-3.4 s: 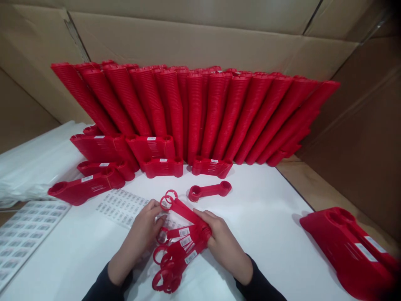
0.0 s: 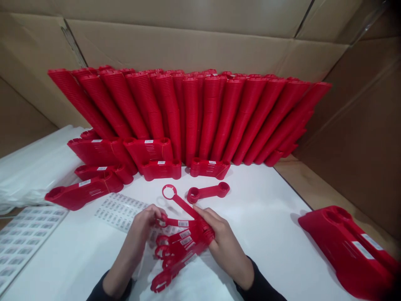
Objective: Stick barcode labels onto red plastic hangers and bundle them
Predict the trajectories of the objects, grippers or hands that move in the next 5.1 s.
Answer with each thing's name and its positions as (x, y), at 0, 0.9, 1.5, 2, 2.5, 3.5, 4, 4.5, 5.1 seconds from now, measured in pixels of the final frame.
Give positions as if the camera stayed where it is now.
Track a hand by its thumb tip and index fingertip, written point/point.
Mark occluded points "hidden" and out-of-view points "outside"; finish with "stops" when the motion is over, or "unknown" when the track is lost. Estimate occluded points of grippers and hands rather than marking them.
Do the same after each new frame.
bunch of red plastic hangers: (186, 236) (184, 240) (180, 247) (181, 249) (183, 251) (187, 265) (190, 263) (171, 199) (166, 191)
narrow sheet of barcode labels: (123, 213) (125, 214) (147, 231) stops
left hand: (159, 211)/(162, 217) (164, 216)/(165, 220) (177, 216)/(178, 217) (178, 215)/(179, 216) (180, 216)/(178, 213) (185, 291)/(185, 240) (175, 281)/(184, 247) (160, 188)/(159, 182) (156, 181)/(158, 180)
right hand: (203, 230)/(189, 205) (203, 230)/(187, 210) (196, 235)/(180, 216) (197, 237)/(179, 217) (197, 240)/(178, 217) (205, 242)/(195, 231) (210, 260)/(199, 236) (198, 187)/(192, 184) (184, 181)/(187, 185)

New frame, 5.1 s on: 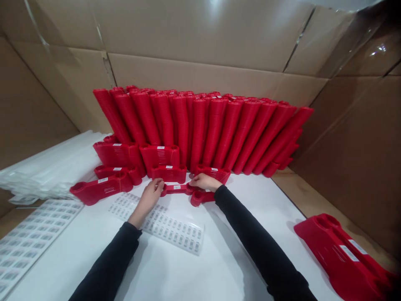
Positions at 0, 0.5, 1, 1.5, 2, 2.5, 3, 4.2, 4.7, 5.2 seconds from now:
bunch of red plastic hangers: (203, 197) (203, 197) (208, 198) (222, 196) (209, 204) (194, 201) (212, 188) (187, 210) stops
left hand: (164, 182)/(165, 182) (165, 180)/(168, 180) (200, 203)/(194, 184) (198, 203)/(198, 199) (204, 194)/(203, 179) (189, 185)/(191, 184) (175, 200)/(178, 194) (188, 212)/(185, 214) (190, 212)/(188, 213) (182, 204)/(176, 195)

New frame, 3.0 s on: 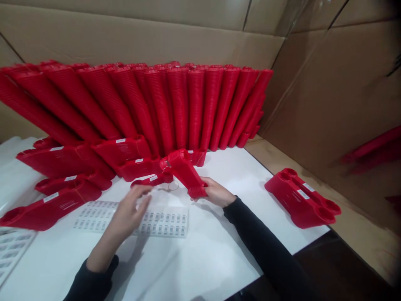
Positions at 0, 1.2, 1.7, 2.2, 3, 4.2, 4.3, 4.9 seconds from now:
bunch of red plastic hangers: (185, 173) (164, 202) (165, 201) (164, 204) (166, 209) (165, 211) (165, 211) (161, 216)
narrow sheet of barcode labels: (137, 220) (137, 220) (137, 220) (137, 220) (129, 226) (120, 222) stops
left hand: (148, 196)/(152, 189) (164, 205)/(163, 207) (167, 203)/(166, 205) (156, 198)/(148, 190) (139, 210)/(144, 207) (160, 213)/(164, 208) (161, 213)/(165, 208) (158, 209)/(152, 212)
right hand: (196, 195)/(189, 188) (185, 208)/(172, 202) (184, 209)/(172, 206) (185, 214)/(168, 211) (190, 212)/(170, 199) (186, 214)/(169, 205) (185, 214)/(169, 206) (181, 222)/(166, 222)

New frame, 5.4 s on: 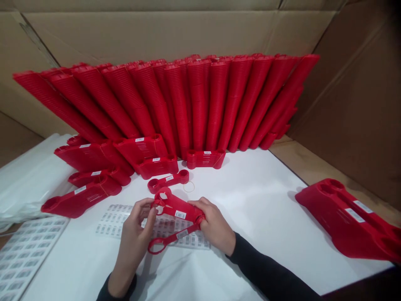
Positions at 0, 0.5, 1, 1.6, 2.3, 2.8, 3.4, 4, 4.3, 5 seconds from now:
bunch of red plastic hangers: (179, 218) (175, 228) (182, 215) (181, 219) (181, 219) (182, 217) (178, 224) (182, 212) (182, 218) (184, 215)
narrow sheet of barcode labels: (149, 227) (149, 227) (148, 223) (142, 218) (142, 218) (142, 218) (142, 218) (142, 218) (142, 218) (144, 234)
left hand: (157, 209)/(156, 203) (148, 213)/(152, 213) (159, 216)/(164, 212) (176, 224)/(182, 215) (176, 222)/(181, 211) (178, 221)/(180, 209) (148, 202)/(143, 201) (162, 218)/(162, 218) (152, 218)/(160, 220) (156, 213)/(159, 214)
right hand: (204, 220)/(183, 206) (197, 225)/(178, 213) (204, 215)/(187, 204) (203, 218)/(185, 207) (205, 220)/(185, 207) (202, 221)/(186, 215) (199, 222)/(180, 211) (206, 213)/(188, 194) (204, 217)/(184, 201) (206, 216)/(187, 203)

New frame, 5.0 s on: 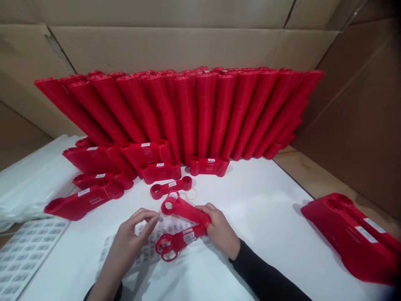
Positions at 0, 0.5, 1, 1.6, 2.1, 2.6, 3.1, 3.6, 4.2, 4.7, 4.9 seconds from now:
bunch of red plastic hangers: (186, 223) (185, 228) (186, 228) (183, 230) (181, 230) (183, 230) (182, 233) (181, 233) (181, 237) stops
narrow sheet of barcode labels: (148, 242) (141, 243) (141, 243) (141, 243) (141, 243) (141, 243) (150, 241) (136, 243) stops
left hand: (159, 220)/(161, 221) (181, 232)/(186, 224) (181, 231)/(184, 220) (182, 228)/(177, 227) (161, 214)/(155, 208) (160, 228)/(161, 222) (149, 223)/(153, 220) (170, 230)/(174, 227) (176, 228)/(179, 224) (178, 230)/(180, 233) (181, 234)/(181, 239)
right hand: (209, 226)/(190, 211) (206, 228)/(188, 215) (207, 231)/(187, 216) (202, 238)/(181, 219) (203, 234)/(183, 215) (202, 227)/(186, 210) (203, 231)/(183, 215) (201, 229)/(183, 214) (202, 235)/(182, 218) stops

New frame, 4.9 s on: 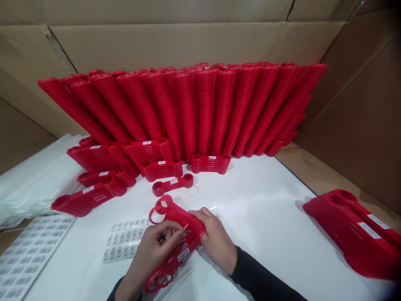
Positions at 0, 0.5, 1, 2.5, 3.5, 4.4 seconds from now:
left hand: (183, 230)/(182, 234) (174, 228)/(175, 230) (179, 219)/(179, 223) (171, 214)/(160, 198) (146, 213)/(148, 202) (169, 221)/(168, 212)
right hand: (203, 230)/(184, 216) (204, 229)/(185, 217) (202, 229)/(184, 218) (201, 239)/(178, 217) (202, 226)/(184, 208) (200, 228)/(182, 212)

